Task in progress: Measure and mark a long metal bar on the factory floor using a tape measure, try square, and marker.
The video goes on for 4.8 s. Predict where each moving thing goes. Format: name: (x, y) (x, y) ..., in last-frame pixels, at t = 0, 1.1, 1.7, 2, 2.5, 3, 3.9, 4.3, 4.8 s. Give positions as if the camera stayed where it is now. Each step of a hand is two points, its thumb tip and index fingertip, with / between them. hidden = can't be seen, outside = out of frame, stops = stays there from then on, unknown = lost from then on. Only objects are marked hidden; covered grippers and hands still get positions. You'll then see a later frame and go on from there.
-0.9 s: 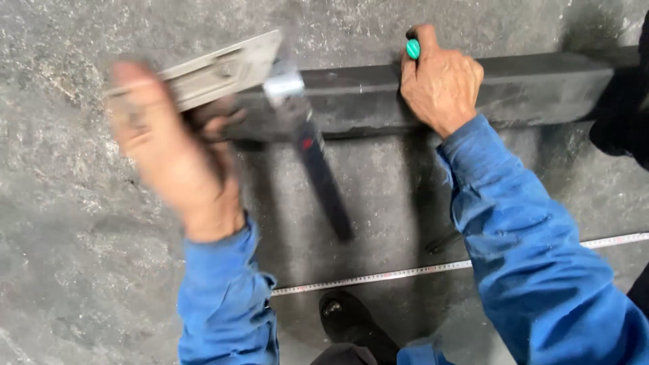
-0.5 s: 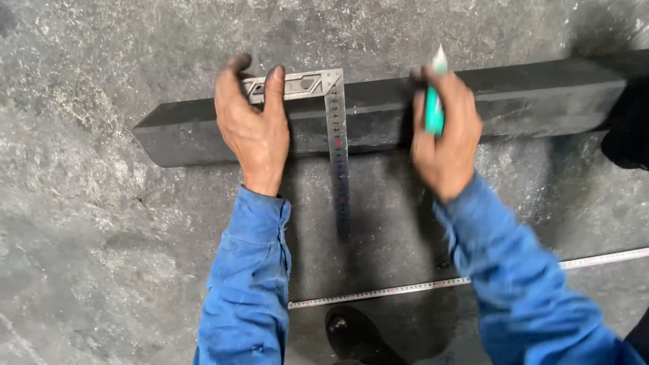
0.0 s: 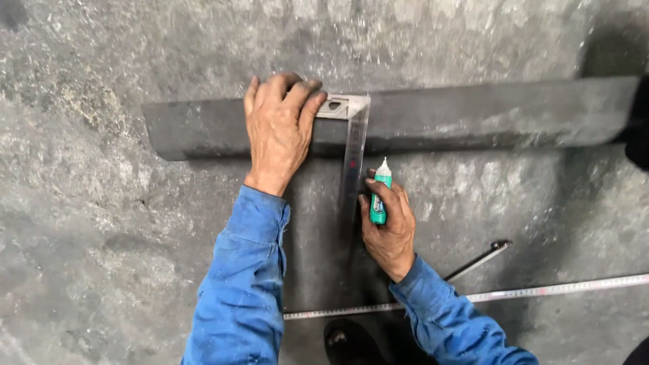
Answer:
metal try square: (357, 132) (350, 115) (351, 112) (339, 100) (340, 103) (337, 104) (336, 95) (332, 91) (333, 87)
green marker pen: (380, 195) (376, 183) (375, 182) (376, 177) (373, 180) (370, 183) (390, 127) (366, 107) (367, 110)
long dark metal bar: (390, 121) (376, 89) stops
left hand: (326, 94)/(315, 83) (340, 92)/(322, 66) (341, 106)/(329, 52) (318, 79)/(317, 49) (322, 82)/(319, 55) (323, 82)/(320, 55) (321, 75)/(315, 48) (315, 71)/(308, 46) (316, 69)/(309, 41)
right hand: (358, 195)/(365, 177) (356, 186)/(365, 169) (353, 186)/(365, 167) (353, 190)/(367, 166) (350, 193)/(365, 169) (349, 194)/(362, 171) (372, 124)/(386, 103) (353, 104)/(360, 86) (354, 106)/(357, 90)

